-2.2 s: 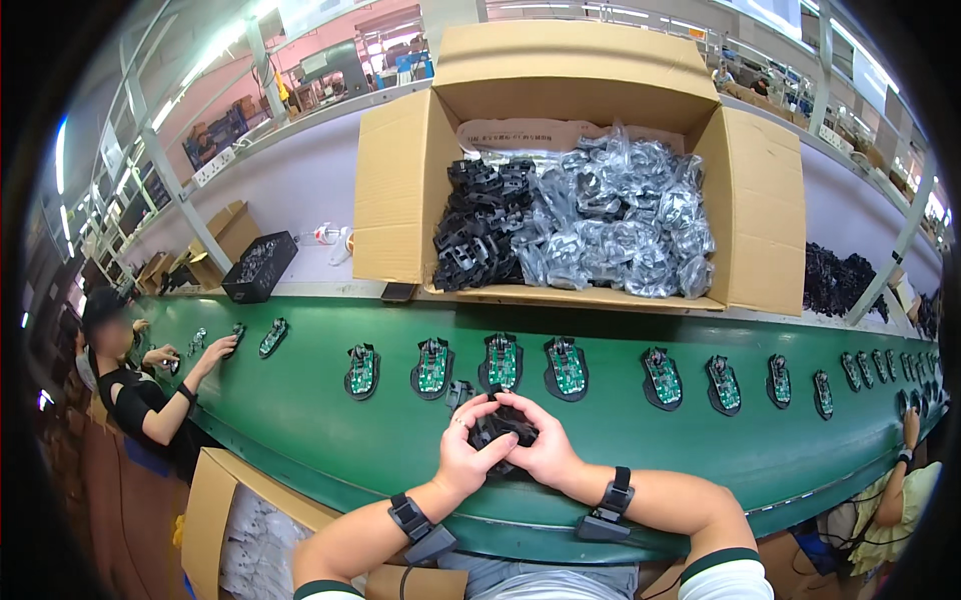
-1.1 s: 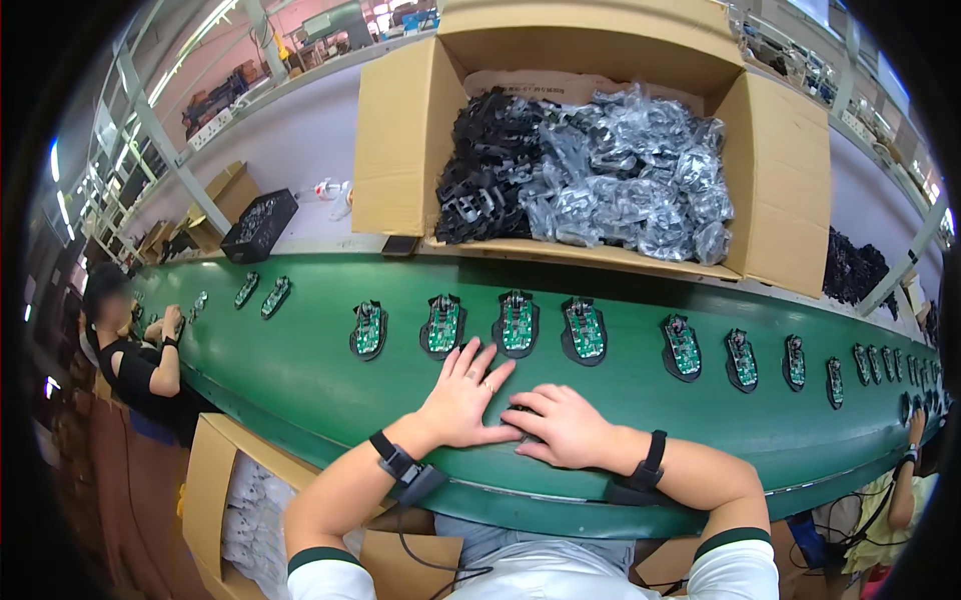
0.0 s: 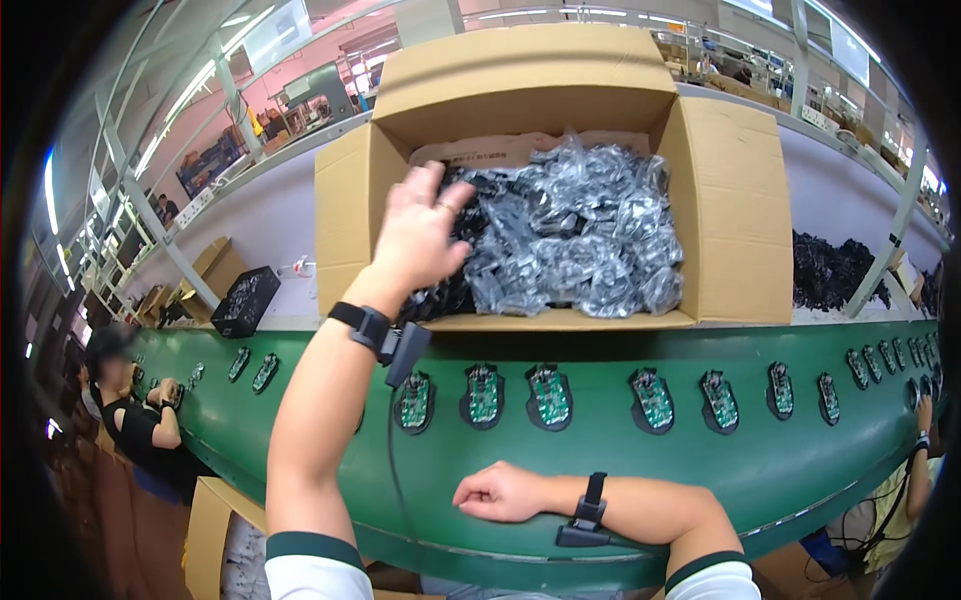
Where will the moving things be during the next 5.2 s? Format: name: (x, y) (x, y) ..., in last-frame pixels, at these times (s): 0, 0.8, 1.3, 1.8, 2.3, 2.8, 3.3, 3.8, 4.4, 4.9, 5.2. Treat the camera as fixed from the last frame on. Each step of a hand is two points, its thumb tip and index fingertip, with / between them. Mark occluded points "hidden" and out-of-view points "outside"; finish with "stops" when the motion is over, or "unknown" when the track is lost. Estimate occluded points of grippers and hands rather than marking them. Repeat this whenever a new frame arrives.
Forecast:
small bunch of bagged parts: hidden (526, 220) (468, 233) (275, 415) (269, 425) (263, 438) (254, 455) stops
large bunch of bagged parts: hidden hidden hidden hidden hidden (481, 254) (486, 214) (369, 380) (327, 432) (312, 423) hidden
left hand: (458, 245)/(466, 183) (499, 266)/(522, 248) (446, 242)/(443, 229) (277, 425)/(268, 419) (397, 312)/(403, 270) (460, 265)/(472, 250) (459, 184)/(468, 170) (325, 365)/(326, 344) (343, 463)/(332, 444) (331, 445)/(324, 438) (366, 459)/(336, 419)
right hand: (466, 510)/(461, 505) (460, 509)/(453, 508) (475, 508)/(468, 506) (500, 513)/(490, 509) (493, 517)/(484, 515) (487, 517)/(477, 516) (495, 514)/(483, 514) (515, 511)/(502, 508) (434, 500)/(410, 478) (341, 447)/(340, 430) (342, 419)/(356, 423)

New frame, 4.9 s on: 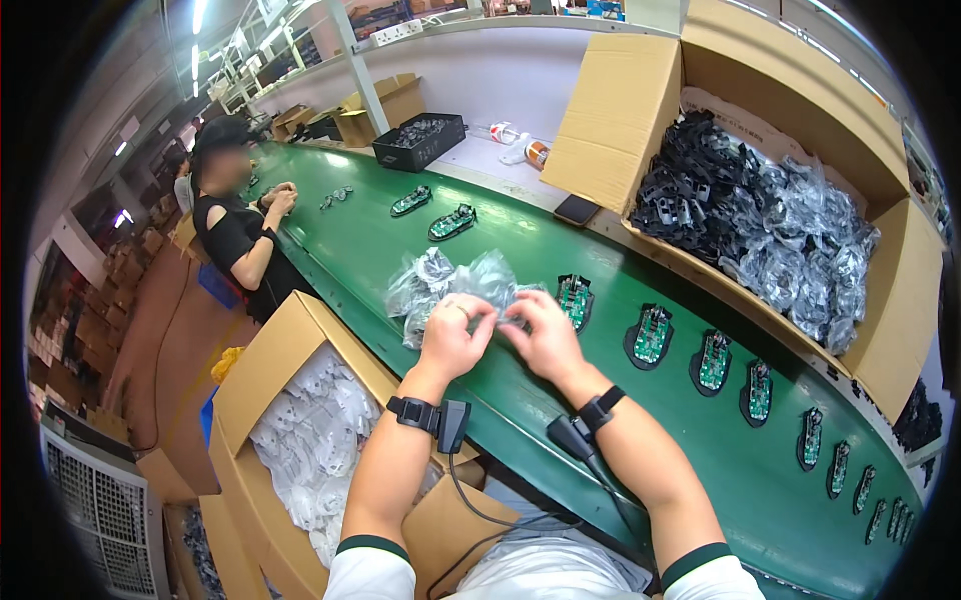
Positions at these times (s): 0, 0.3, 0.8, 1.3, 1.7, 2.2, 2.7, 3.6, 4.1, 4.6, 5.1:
clear plastic bags: hidden (532, 299) (528, 318) (539, 336) (574, 320) (627, 327) (623, 353) (644, 339) (634, 353) (628, 339) (634, 304)
left hand: (493, 321)/(490, 310) (544, 353)/(533, 296) (513, 318)/(511, 279) (497, 314)/(512, 303) (575, 294)/(583, 273) (540, 284)/(542, 282) (601, 333)/(600, 303) (573, 332)/(577, 292) (560, 323)/(567, 314) (551, 304)/(555, 306) (508, 318)/(507, 289)
right hand: (504, 328)/(513, 308) (539, 299)/(545, 310) (570, 316)/(564, 326) (584, 310)/(582, 312) (587, 307)/(584, 303) (624, 303)/(624, 294) (616, 301)/(588, 316) (631, 299)/(623, 300) (611, 336)/(612, 337) (619, 315)/(617, 321) (656, 285)/(655, 281)

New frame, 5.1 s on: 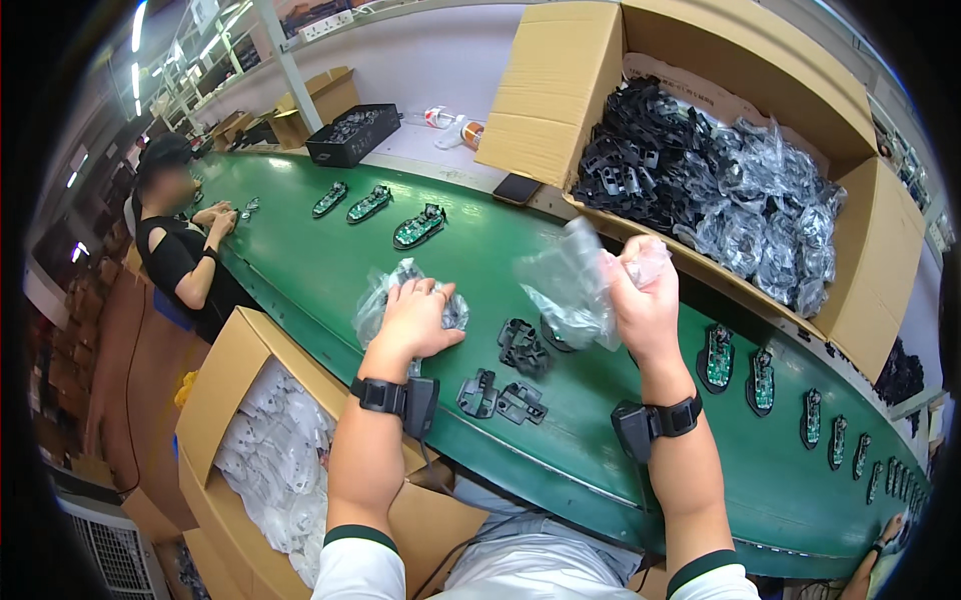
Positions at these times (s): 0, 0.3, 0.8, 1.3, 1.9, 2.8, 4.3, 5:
clear plastic bags: (583, 285) (556, 328) (559, 334) (583, 342) (573, 316) (568, 357) (614, 372) (607, 389)
left hand: (453, 313)/(448, 282) (493, 278)/(504, 283) (478, 267)/(477, 246) (505, 290)/(514, 285) (487, 284)/(487, 267) (529, 314)/(535, 308) (533, 306)/(537, 302) (534, 323)/(547, 314)
right hand: (606, 262)/(605, 257) (533, 323)/(558, 300) (531, 335)/(567, 274) (581, 316)/(574, 302) (602, 283)/(599, 293) (553, 333)/(549, 305) (618, 335)/(604, 326) (597, 335)/(590, 327)

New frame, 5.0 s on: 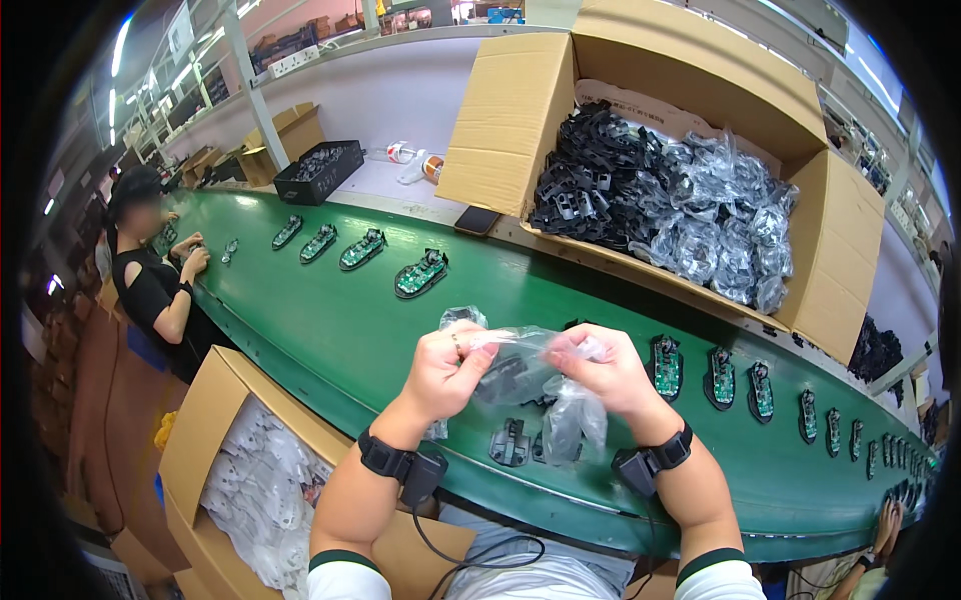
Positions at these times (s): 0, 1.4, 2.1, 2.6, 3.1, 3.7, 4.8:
clear plastic bags: (574, 405) (583, 403) (542, 391) (565, 372) (578, 344) (561, 396) (597, 392)
left hand: (496, 348)/(508, 338) (440, 301)/(445, 295) (482, 341)/(478, 303) (491, 340)/(497, 331) (487, 423)/(459, 381) (468, 335)/(474, 320) (490, 347)/(492, 314)
right hand: (558, 354)/(552, 347) (551, 343)/(541, 334) (528, 379)/(542, 349) (562, 335)/(558, 326) (595, 315)/(613, 332) (536, 369)/(539, 366) (573, 359)/(568, 353)

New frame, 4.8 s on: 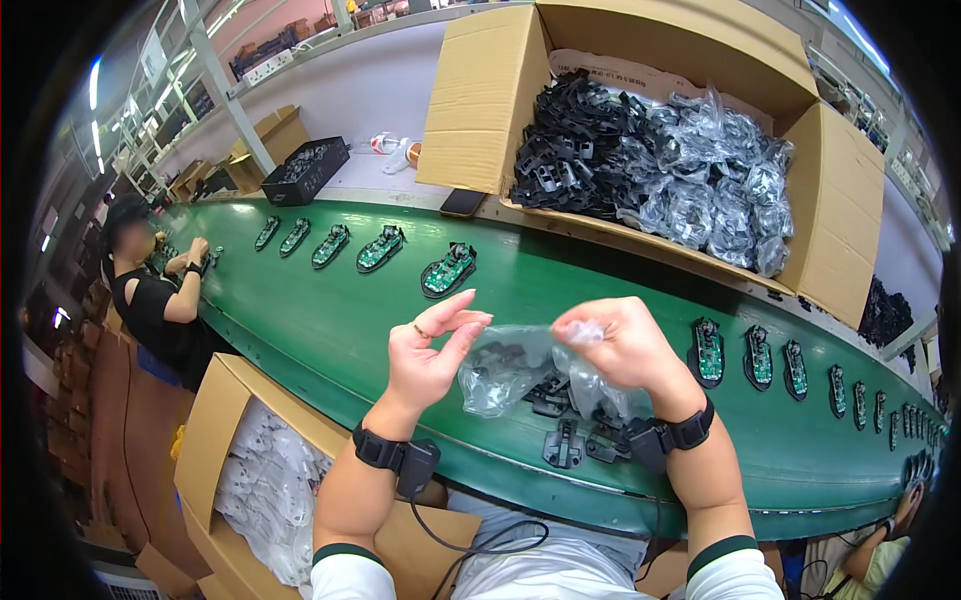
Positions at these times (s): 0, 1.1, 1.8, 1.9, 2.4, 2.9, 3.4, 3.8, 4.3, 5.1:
clear plastic bags: (589, 367) (611, 301) (518, 363) (228, 358) outside hidden hidden hidden hidden hidden
pile of black plastic parts: (578, 420) (578, 420) (578, 420) (578, 420) (578, 420) (578, 420) (578, 420) (578, 420) (634, 422) (559, 398)
mouse base with green circuit board: (668, 351) (668, 351) (668, 351) (668, 351) (668, 351) (668, 351) (668, 351) (668, 351) (668, 351) (630, 391)
left hand: (474, 328)/(473, 294) (609, 317)/(623, 278) (484, 365)/(484, 313) (203, 377)/(188, 337) outside outside outside outside (567, 513)/(598, 406) (527, 454)/(543, 375)
right hand: (561, 334)/(555, 328) (602, 362)/(618, 351) (595, 416)/(603, 386) (543, 475)/(527, 462) (532, 517)/(530, 516) (546, 520)/(539, 519) (518, 557)/(506, 553) (634, 471)/(652, 392) (618, 490)/(643, 394) (556, 475)/(556, 398)

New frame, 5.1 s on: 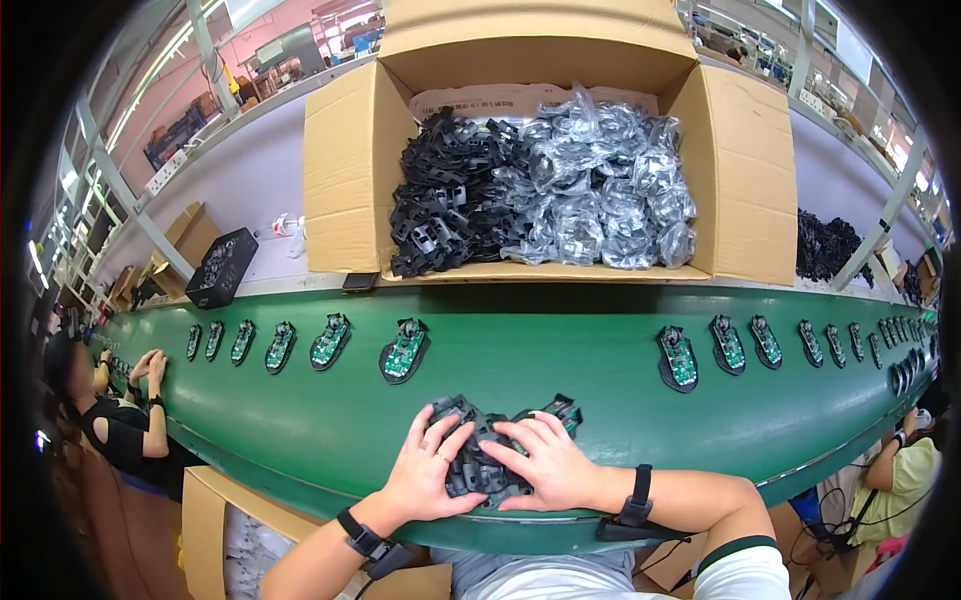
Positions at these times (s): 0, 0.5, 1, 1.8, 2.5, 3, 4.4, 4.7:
pile of black plastic parts: (480, 450) (475, 451) (434, 287) hidden hidden hidden hidden hidden
small handful of black plastic parts: hidden hidden (524, 452) (516, 467) (534, 244) hidden hidden hidden
mouse base with green circuit board: (553, 420) (549, 421) (547, 430) (545, 445) (686, 409) stops
left hand: (478, 496)/(468, 426) (487, 463)/(463, 410) (473, 306)/(431, 244) (517, 501)/(525, 435) (506, 263)/(529, 219) (517, 202)/(517, 199) (470, 197)/(472, 183) (477, 182)/(474, 183)
right hand: (508, 509)/(484, 444) (496, 484)/(474, 446) (455, 341)/(443, 288) (545, 473)/(540, 434) (599, 512)/(600, 505) (608, 499)/(608, 495) (631, 486)/(631, 485) (627, 478)/(626, 477)

